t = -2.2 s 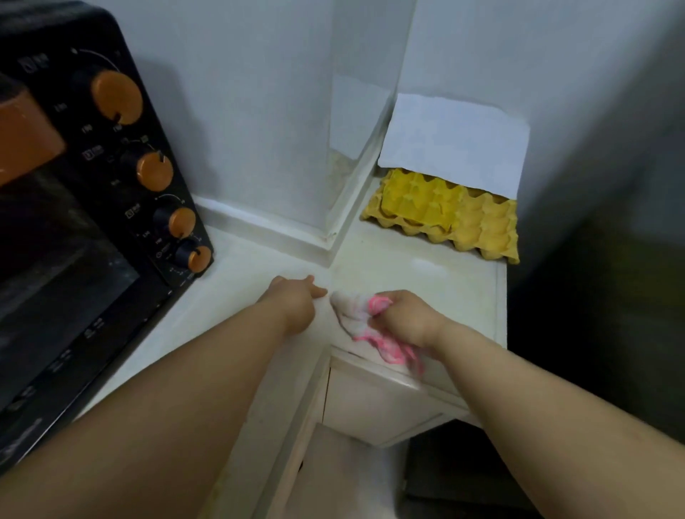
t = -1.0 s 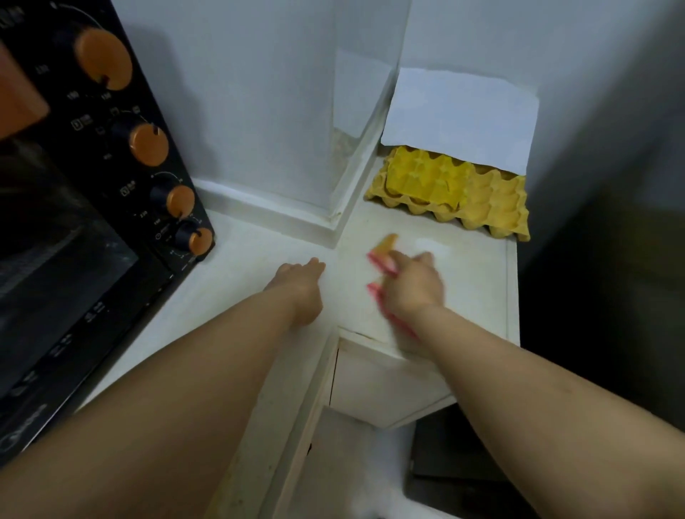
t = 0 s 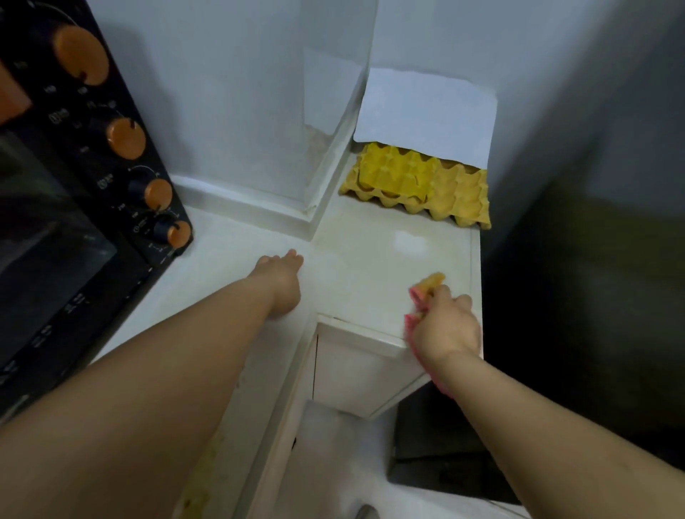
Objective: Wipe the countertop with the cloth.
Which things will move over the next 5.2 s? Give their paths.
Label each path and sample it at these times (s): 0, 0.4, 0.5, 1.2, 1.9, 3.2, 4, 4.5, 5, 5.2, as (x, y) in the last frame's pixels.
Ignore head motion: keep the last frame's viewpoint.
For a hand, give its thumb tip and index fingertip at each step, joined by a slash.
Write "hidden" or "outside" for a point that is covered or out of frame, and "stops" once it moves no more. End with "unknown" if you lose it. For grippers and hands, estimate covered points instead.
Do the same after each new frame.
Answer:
white cloth with pink trim: (422, 303) (365, 311) (435, 322) (437, 297) (403, 225) (362, 219) (331, 229) (314, 247) (327, 271) (237, 358)
left hand: (283, 280)/(298, 247) (285, 284)/(296, 249) (286, 283)/(299, 249) (288, 281)/(300, 255) (288, 260)/(311, 236) (283, 261)/(312, 235) (283, 267)/(309, 241) (229, 281)/(253, 251) (176, 325)/(202, 290) (119, 397)/(145, 341)
right hand: (413, 312)/(435, 294) (372, 332)/(384, 303) (428, 338)/(446, 322) (444, 310)/(458, 301) (398, 229)/(411, 222) (372, 232)/(369, 216) (341, 241)/(336, 222) (325, 264)/(324, 240) (330, 282)/(332, 263) (250, 377)/(230, 351)

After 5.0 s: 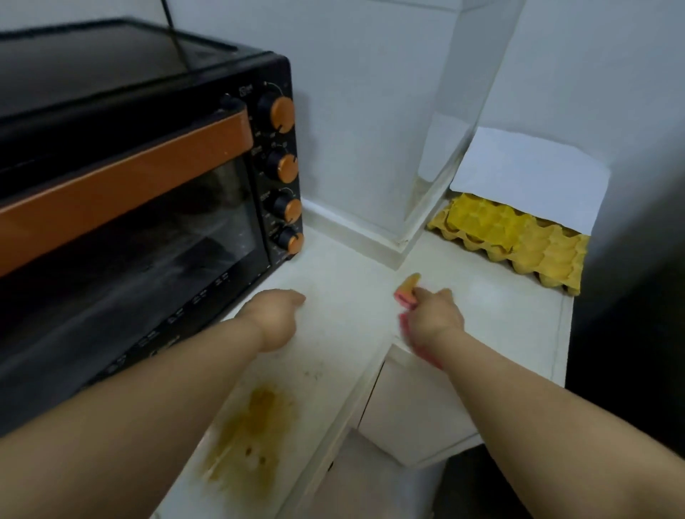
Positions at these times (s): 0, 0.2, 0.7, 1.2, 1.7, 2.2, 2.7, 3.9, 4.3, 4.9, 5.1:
white cloth with pink trim: (408, 300) (319, 356) (272, 419) (235, 505) (218, 478) (254, 356) (256, 351) outside outside outside (259, 468)
left hand: (280, 315)/(302, 292) (236, 357)/(258, 321) outside outside outside outside outside/(207, 518) outside outside outside outside
right hand: (409, 310)/(412, 294) (326, 375)/(314, 348) (278, 440)/(268, 412) (252, 509)/(226, 476) (243, 485)/(217, 453) (263, 368)/(255, 347) (259, 361)/(255, 343) outside outside outside (261, 464)/(243, 455)

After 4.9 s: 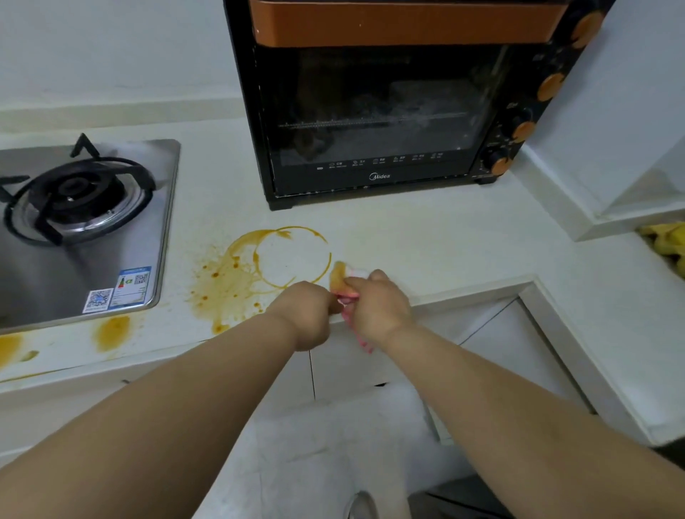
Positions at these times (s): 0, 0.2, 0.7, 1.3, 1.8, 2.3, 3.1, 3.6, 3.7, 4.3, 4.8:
white cloth with pink trim: (345, 288) (409, 257) (342, 291) (345, 264) (340, 227) (310, 239) (310, 278) (288, 303) (312, 289) (332, 273) (330, 243)
left hand: (321, 314)/(341, 310) (324, 309)/(345, 295) (323, 309)/(341, 305) (326, 308)/(347, 297) (325, 307)/(346, 294) (273, 310)/(291, 295) (138, 354)/(159, 346) (141, 354)/(161, 342) (138, 354)/(160, 344) (142, 345)/(165, 336) (153, 330)/(161, 327)
right hand: (344, 298)/(342, 291) (414, 254)/(403, 245) (351, 279)/(346, 264) (343, 277)/(338, 258) (346, 236)/(335, 220) (320, 245)/(308, 232) (311, 293)/(307, 265) (274, 323)/(278, 305) (304, 299)/(302, 298) (312, 288)/(318, 288) (324, 253)/(327, 238)

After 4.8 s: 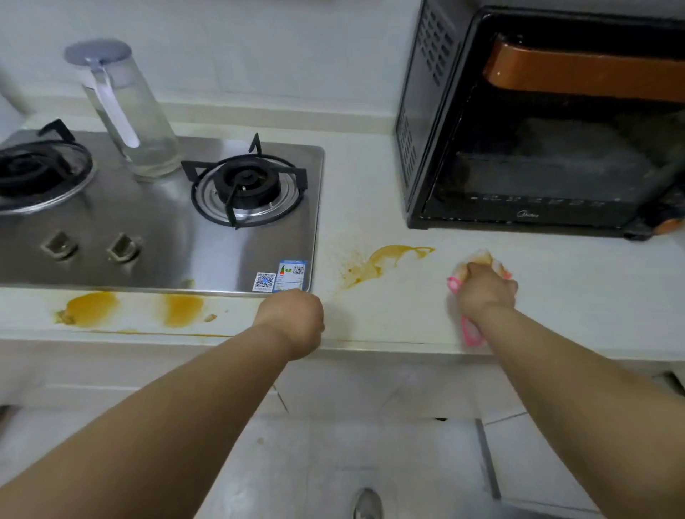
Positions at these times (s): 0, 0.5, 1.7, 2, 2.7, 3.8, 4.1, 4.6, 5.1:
white cloth with pink trim: (472, 273) (429, 273) (352, 208) (363, 239) (359, 227) (372, 311) (267, 314) (260, 309) (299, 310)
left hand: (313, 321)/(312, 319) (314, 323)/(314, 319) (279, 254)/(295, 248) (277, 245)/(289, 254) (276, 257)/(292, 249) (213, 341)/(243, 315) (211, 360)/(249, 323) (201, 359)/(247, 322) (174, 354)/(217, 323)
right hand: (467, 281)/(467, 267) (427, 283)/(420, 258) (346, 221)/(343, 202) (366, 249)/(354, 236) (361, 232)/(351, 229) (367, 310)/(357, 328) (259, 341)/(255, 321) (252, 335)/(251, 319) (290, 309)/(289, 319)

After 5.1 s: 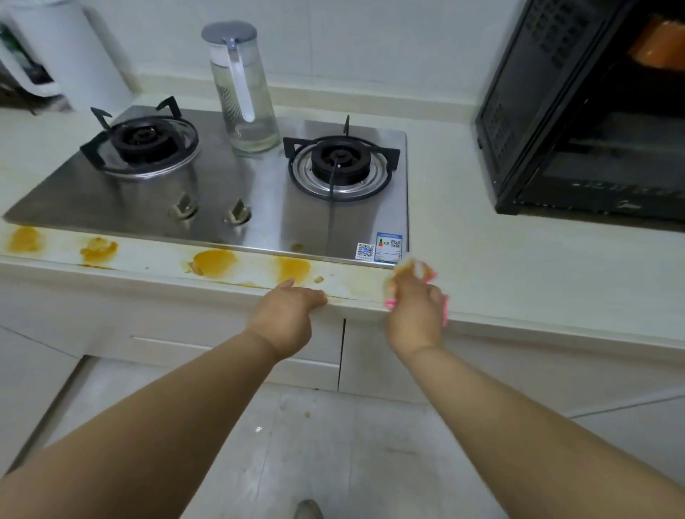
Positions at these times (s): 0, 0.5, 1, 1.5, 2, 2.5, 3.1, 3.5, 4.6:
white cloth with pink trim: (406, 278) (431, 283) (436, 284) (248, 258) (185, 255) (249, 257) (41, 233) outside outside
left hand: (295, 307)/(327, 285) (295, 310)/(328, 282) (290, 311)/(325, 280) (145, 280)/(172, 252) (108, 282)/(142, 259) (33, 275)/(62, 253) outside outside outside
right hand: (398, 276)/(394, 287) (427, 308)/(423, 281) (434, 282)/(424, 302) (248, 273)/(239, 257) (190, 252)/(191, 235) (240, 262)/(239, 267) (22, 247)/(60, 231) (4, 215)/(1, 215) outside

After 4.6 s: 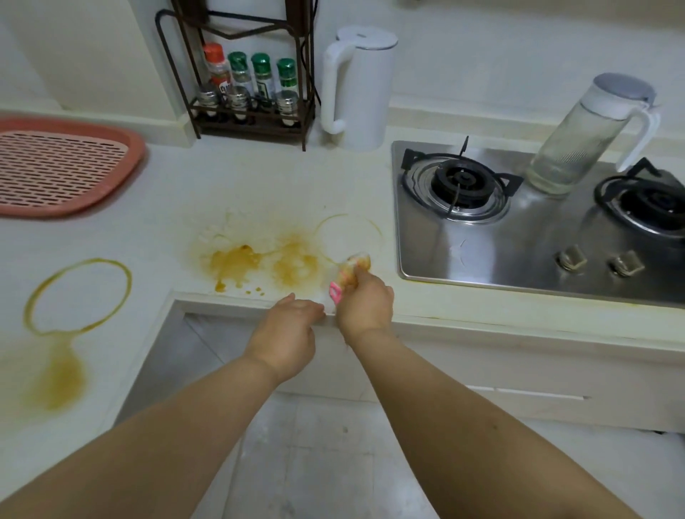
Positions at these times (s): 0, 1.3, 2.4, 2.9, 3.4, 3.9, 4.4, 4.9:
white cloth with pink trim: (348, 275) (335, 256) hidden hidden hidden hidden hidden hidden
left hand: (301, 324)/(323, 307) (276, 297)/(256, 249) unknown
right hand: (353, 287)/(347, 276) (340, 230)/(327, 228) unknown

